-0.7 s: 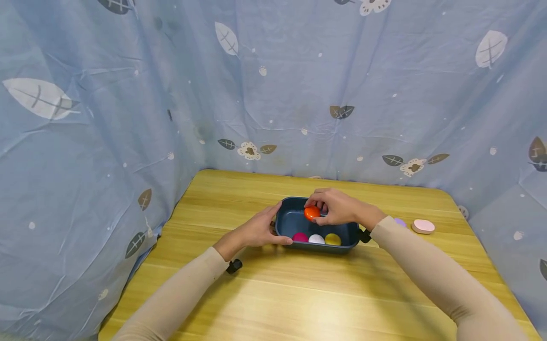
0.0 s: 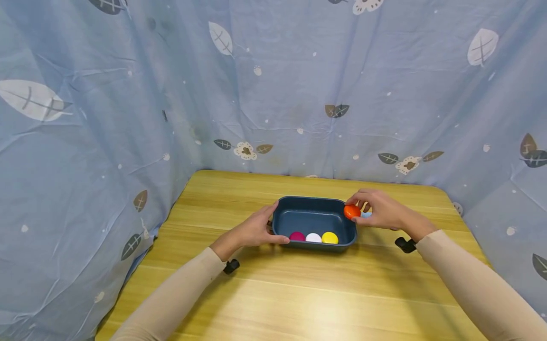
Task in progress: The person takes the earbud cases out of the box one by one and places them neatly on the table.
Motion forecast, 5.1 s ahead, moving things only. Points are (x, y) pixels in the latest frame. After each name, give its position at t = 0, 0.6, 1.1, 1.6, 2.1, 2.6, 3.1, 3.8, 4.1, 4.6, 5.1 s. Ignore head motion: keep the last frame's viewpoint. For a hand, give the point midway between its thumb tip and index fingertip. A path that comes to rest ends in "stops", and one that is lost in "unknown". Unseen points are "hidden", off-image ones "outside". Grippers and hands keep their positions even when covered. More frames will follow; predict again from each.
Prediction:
orange earbud case: (351, 212) (374, 227) (374, 235) stops
right hand: (347, 214) (369, 229) (369, 238) (369, 239) (362, 223) (333, 212) (305, 218) (291, 236) (290, 241) (293, 242) (292, 230)

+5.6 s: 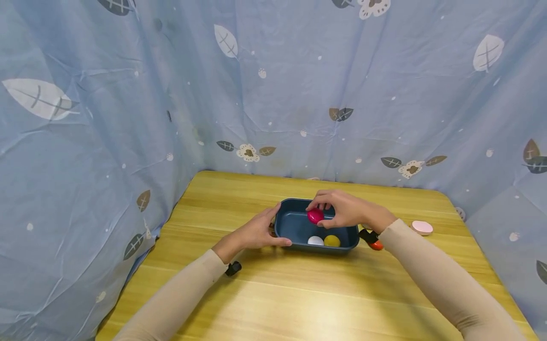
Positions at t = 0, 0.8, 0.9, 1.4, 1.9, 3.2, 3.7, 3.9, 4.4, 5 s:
magenta earbud case: (315, 216) (368, 220) (374, 223) (398, 234) (406, 243) stops
right hand: (310, 220) (364, 222) (371, 225) (393, 238) (400, 246) (382, 232) (345, 225) (332, 225) (312, 231) (308, 244)

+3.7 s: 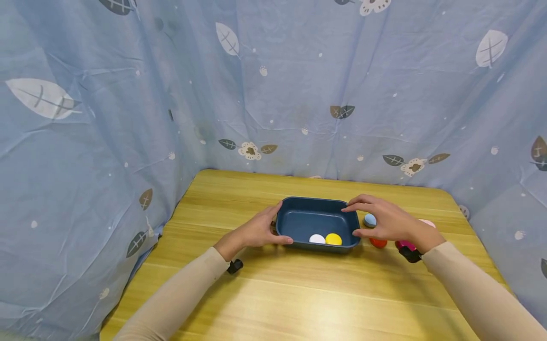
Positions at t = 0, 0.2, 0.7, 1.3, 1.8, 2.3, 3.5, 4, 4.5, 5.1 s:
white earbud case: (317, 240) (317, 240) (317, 240) (317, 240) (315, 239) (318, 228) (388, 219) (420, 229) (431, 239) (431, 244)
right hand: (346, 223) (333, 223) (314, 229) (309, 242) (311, 245) (313, 232) (384, 223) (415, 232) (425, 243) (426, 248)

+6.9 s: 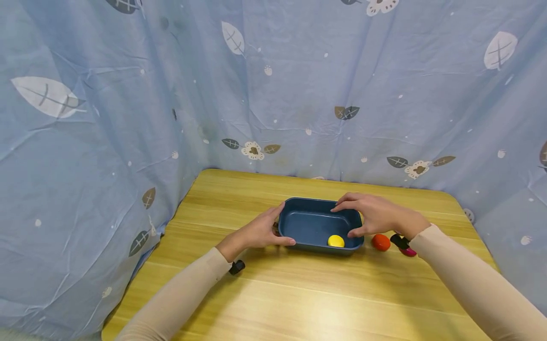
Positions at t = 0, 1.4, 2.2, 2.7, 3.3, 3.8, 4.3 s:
yellow earbud case: (336, 242) (334, 241) (345, 222) (374, 235) (387, 256) (387, 265) (386, 265)
right hand: (338, 225) (329, 247) (339, 226) (369, 238) (381, 260) (381, 269) (379, 265)

